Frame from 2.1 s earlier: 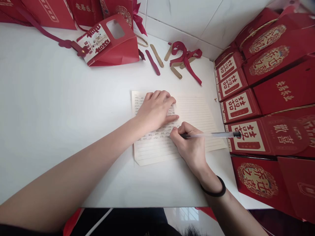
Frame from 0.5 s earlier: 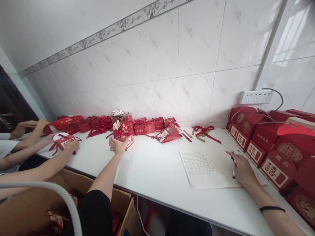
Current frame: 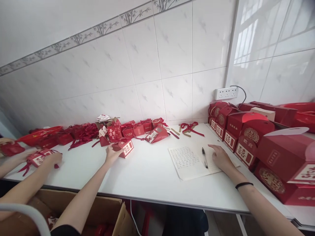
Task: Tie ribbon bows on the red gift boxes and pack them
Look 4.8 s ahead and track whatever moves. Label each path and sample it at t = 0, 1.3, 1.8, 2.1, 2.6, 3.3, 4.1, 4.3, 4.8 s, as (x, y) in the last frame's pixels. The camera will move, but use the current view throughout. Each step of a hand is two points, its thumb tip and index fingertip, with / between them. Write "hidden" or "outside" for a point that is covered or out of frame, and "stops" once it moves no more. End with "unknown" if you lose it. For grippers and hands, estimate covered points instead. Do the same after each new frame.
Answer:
red gift box with white label and ribbon: hidden (170, 181) (170, 183) (171, 183) (173, 183) (173, 183) (174, 176) stops
right hand: (213, 153)/(207, 146) (181, 169)/(185, 178) (185, 173)/(188, 184) (187, 179)/(185, 185) (190, 183)/(187, 191) (198, 192)/(198, 204) (160, 188)/(154, 180) (161, 183)/(156, 185) (166, 193)/(160, 196)

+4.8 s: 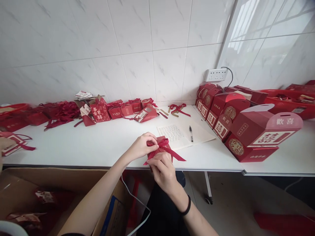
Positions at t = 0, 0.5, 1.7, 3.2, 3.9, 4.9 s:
red gift box with white label and ribbon: (161, 149) (160, 155) stops
right hand: (152, 161)/(147, 163) (171, 151)/(168, 151) (160, 137)/(166, 145) (164, 142)/(166, 142) (167, 141)/(164, 140) (167, 145)/(176, 148)

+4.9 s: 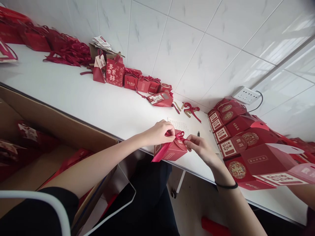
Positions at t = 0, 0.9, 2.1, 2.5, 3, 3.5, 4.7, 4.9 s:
left hand: (174, 138)/(172, 139) (174, 137)/(173, 139) (174, 134)/(169, 134) (166, 127)/(154, 133) (166, 128)/(158, 134) (172, 135)/(172, 134) stops
right hand: (183, 140)/(188, 147) (184, 155)/(178, 160) (184, 137)/(184, 139) (178, 123)/(181, 140) (182, 131)/(184, 143) (181, 133)/(179, 136) (183, 139)/(180, 132) (181, 134)/(179, 130)

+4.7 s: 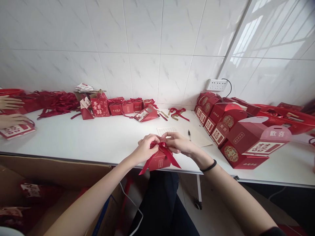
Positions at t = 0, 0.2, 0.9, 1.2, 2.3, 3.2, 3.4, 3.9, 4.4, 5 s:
left hand: (158, 146)/(159, 146) (158, 145)/(160, 144) (158, 145)/(157, 145) (158, 145)/(160, 143) (158, 145)/(158, 146) (158, 144)/(158, 146) (158, 144)/(158, 146) (149, 146)/(149, 143) (149, 141)/(145, 149) (147, 144)/(146, 152)
right hand: (167, 145)/(163, 140) (162, 141)/(162, 138) (161, 144)/(162, 141) (165, 139)/(164, 136) (167, 143)/(165, 141) (164, 138)/(165, 142) (167, 136)/(166, 140) (162, 142)/(167, 146) (164, 140)/(171, 147) (167, 140)/(171, 148)

